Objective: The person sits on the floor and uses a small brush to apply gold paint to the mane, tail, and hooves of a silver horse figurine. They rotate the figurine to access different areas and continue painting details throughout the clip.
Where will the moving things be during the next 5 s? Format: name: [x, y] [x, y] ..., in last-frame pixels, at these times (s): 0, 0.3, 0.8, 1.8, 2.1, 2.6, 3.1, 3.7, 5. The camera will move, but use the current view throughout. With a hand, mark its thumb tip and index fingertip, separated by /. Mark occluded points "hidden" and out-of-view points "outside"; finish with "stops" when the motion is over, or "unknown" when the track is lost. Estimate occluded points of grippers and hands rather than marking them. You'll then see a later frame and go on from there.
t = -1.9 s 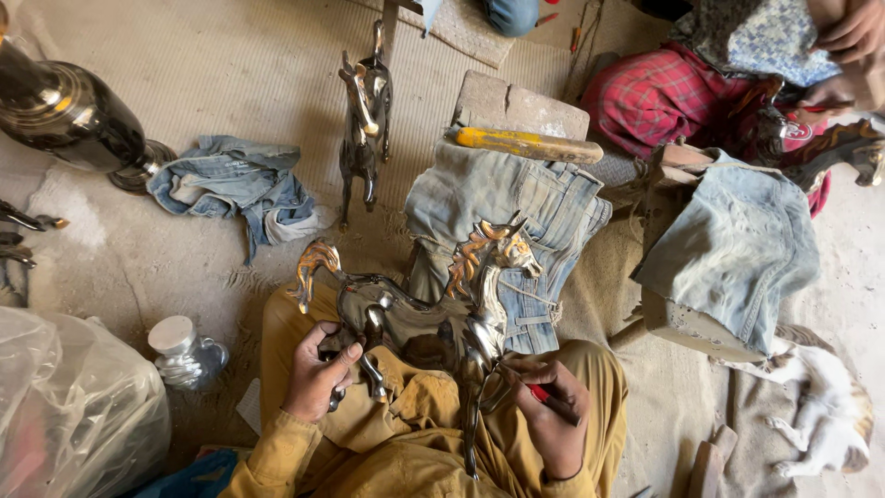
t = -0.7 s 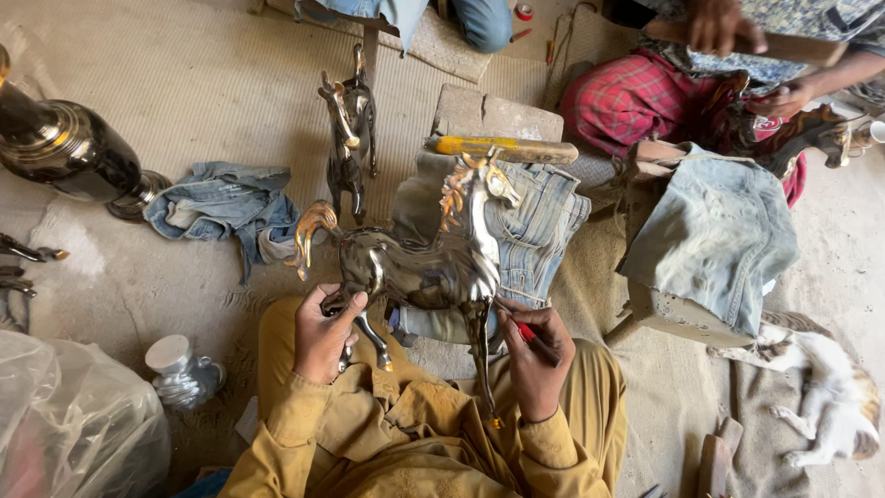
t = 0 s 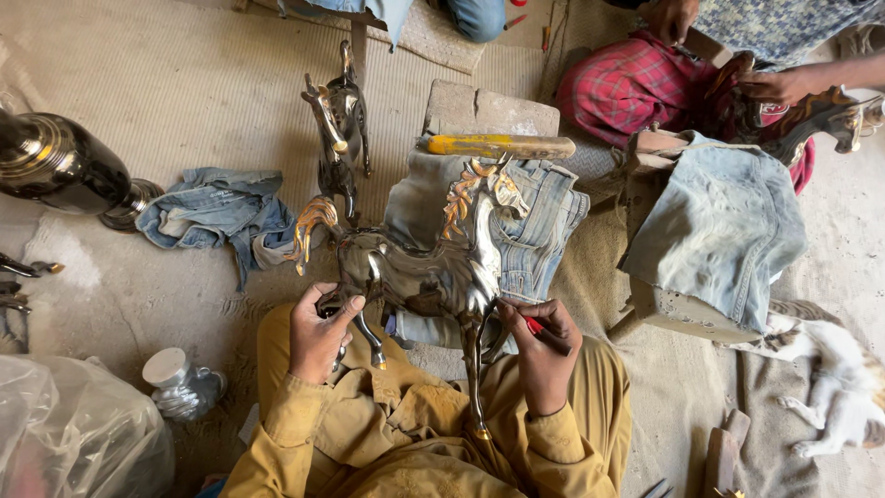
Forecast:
small red-handled brush: [534, 326] [535, 327] [532, 336] [528, 371] [527, 390] [548, 358] [525, 242] [531, 236] [529, 281]
right hand: [514, 310]/[519, 316] [513, 313]/[519, 319] [510, 325]/[516, 331] [505, 365]/[510, 371] [507, 387]/[512, 387] [526, 342]/[531, 348] [504, 228]/[513, 232] [504, 233]/[514, 234] [509, 281]/[514, 279]

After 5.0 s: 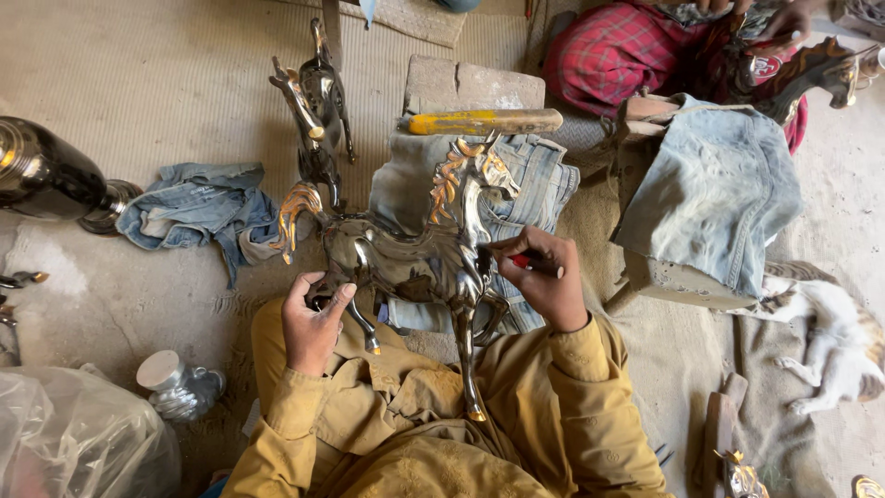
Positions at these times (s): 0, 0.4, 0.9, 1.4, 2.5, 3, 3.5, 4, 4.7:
small red-handled brush: [521, 260] [527, 270] [525, 281] [524, 304] [522, 325] [519, 340] [517, 356] [515, 388] [562, 390]
right hand: [501, 261]/[506, 259] [502, 265]/[511, 268] [504, 277]/[511, 281] [499, 296]/[509, 301] [497, 312]/[506, 318] [495, 329]/[501, 329] [497, 351]/[496, 346] [496, 381]/[496, 381] [542, 368]/[548, 374]

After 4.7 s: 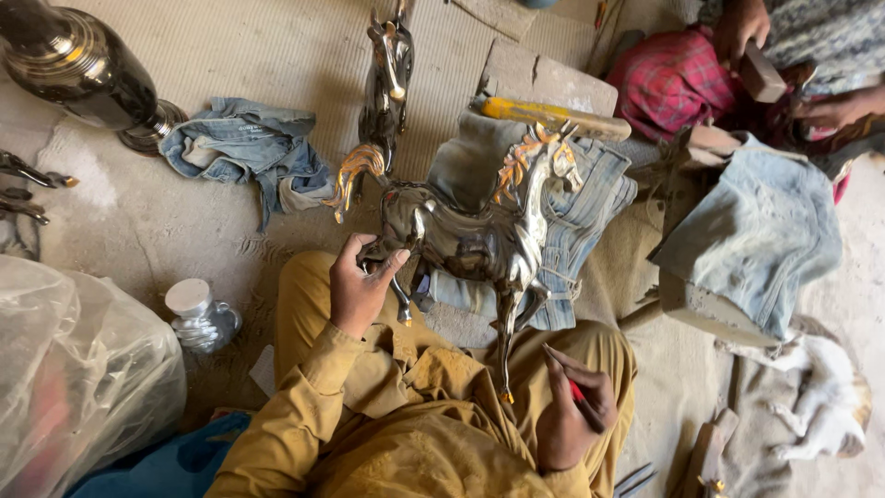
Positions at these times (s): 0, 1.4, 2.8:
silver horse figurine with gold mane and tail: [465, 241] [514, 232] [487, 329]
small red-handled brush: [577, 393] [697, 249] [635, 250]
left hand: [403, 254]/[381, 245] [411, 262]/[406, 283] [414, 258]/[397, 244]
right hand: [560, 368]/[565, 376] [666, 247]/[671, 247] [618, 230]/[623, 232]

